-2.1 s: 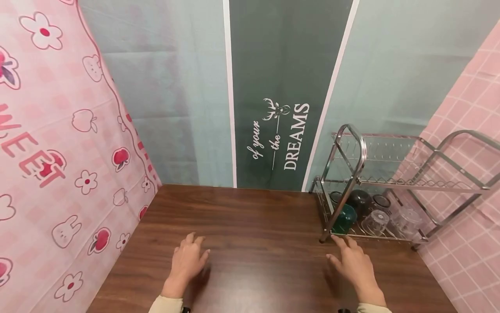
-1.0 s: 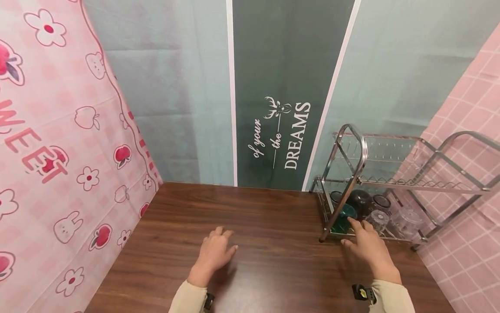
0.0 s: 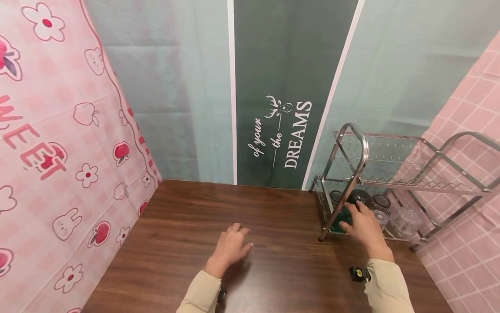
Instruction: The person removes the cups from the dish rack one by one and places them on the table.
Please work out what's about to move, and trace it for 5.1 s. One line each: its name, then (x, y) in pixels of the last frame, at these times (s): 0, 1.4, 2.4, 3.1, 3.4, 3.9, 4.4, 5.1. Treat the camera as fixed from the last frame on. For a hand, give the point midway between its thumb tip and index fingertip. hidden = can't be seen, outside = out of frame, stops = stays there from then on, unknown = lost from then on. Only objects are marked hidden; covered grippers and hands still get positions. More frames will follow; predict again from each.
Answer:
green translucent cup: (342, 217) (342, 219) (349, 218) (349, 231) (346, 234) (336, 234) (321, 234) (310, 235)
left hand: (256, 240) (278, 244) (288, 247) (295, 242) (299, 243) (308, 243) (312, 238) (308, 232)
right hand: (352, 216) (349, 215) (358, 215) (359, 225) (356, 227) (349, 226) (340, 227) (332, 231)

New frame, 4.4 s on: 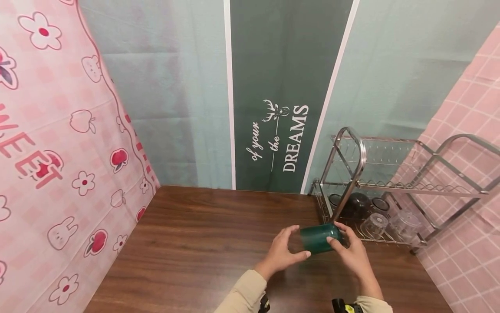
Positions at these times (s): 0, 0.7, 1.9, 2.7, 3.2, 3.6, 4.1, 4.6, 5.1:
green translucent cup: (320, 238) (309, 239) (292, 230) (286, 222) (283, 219) (280, 218) (278, 217) stops
left hand: (311, 242) (307, 236) (296, 227) (292, 218) (290, 213) (289, 210) stops
right hand: (339, 231) (332, 234) (342, 240) (347, 226) (347, 215) (345, 208) (340, 202) stops

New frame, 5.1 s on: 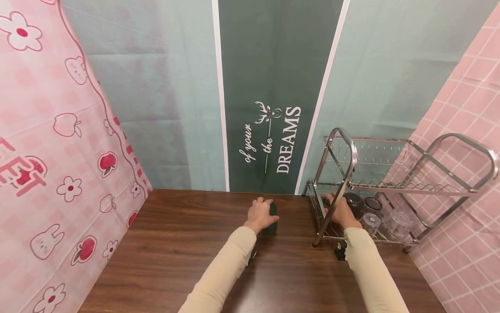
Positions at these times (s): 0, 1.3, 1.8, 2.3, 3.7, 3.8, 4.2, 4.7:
smoky gray translucent cup: (327, 203) (331, 203) (337, 210) (340, 217) (338, 234) (337, 235) (327, 242) (317, 242)
left hand: (280, 210) (285, 210) (289, 216) (289, 224) (305, 242) (306, 243) (309, 246) (315, 247)
right hand: (331, 204) (334, 201) (344, 210) (348, 215) (346, 231) (345, 231) (342, 233) (336, 235)

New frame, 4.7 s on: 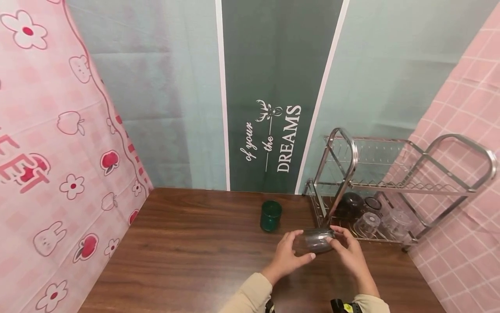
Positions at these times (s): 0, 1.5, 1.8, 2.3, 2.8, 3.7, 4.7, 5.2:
smoky gray translucent cup: (317, 241) (296, 238) (290, 238) (275, 235) (263, 233) (254, 223) (254, 216) (254, 215)
left hand: (315, 246) (299, 236) (296, 235) (283, 234) (273, 230) (263, 219) (265, 214) (264, 214)
right hand: (337, 234) (327, 239) (328, 240) (333, 241) (345, 238) (358, 227) (372, 219) (372, 219)

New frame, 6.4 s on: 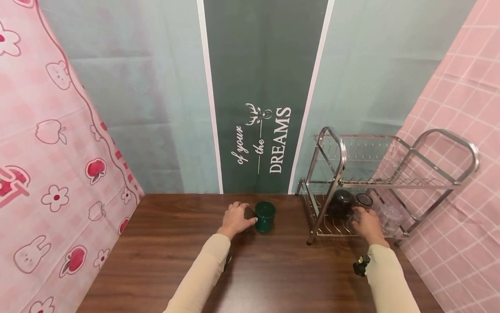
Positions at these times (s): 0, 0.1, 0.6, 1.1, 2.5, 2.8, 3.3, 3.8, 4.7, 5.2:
clear faceted cup: (355, 220) (355, 220) (358, 223) (358, 224) (346, 233) (342, 235) (335, 239) (326, 237) (305, 239) (299, 238)
left hand: (257, 214) (256, 213) (254, 217) (258, 221) (278, 232) (282, 235) (290, 236) (296, 239) (303, 240) (302, 237)
right hand: (363, 218) (365, 218) (369, 219) (369, 218) (355, 228) (350, 230) (344, 233) (337, 233) (319, 235) (316, 232)

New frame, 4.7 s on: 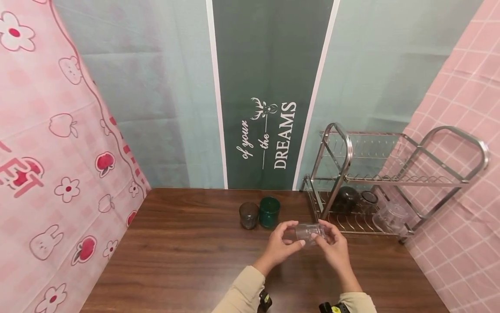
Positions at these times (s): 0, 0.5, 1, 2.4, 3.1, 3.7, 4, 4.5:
clear faceted cup: (309, 234) (303, 233) (295, 232) (266, 234) (251, 229) (242, 224) (237, 222) (233, 221)
left hand: (307, 235) (306, 232) (301, 233) (273, 234) (260, 228) (251, 223) (245, 222) (241, 219)
right hand: (323, 231) (320, 228) (321, 229) (334, 237) (342, 221) (347, 209) (350, 205) (354, 198)

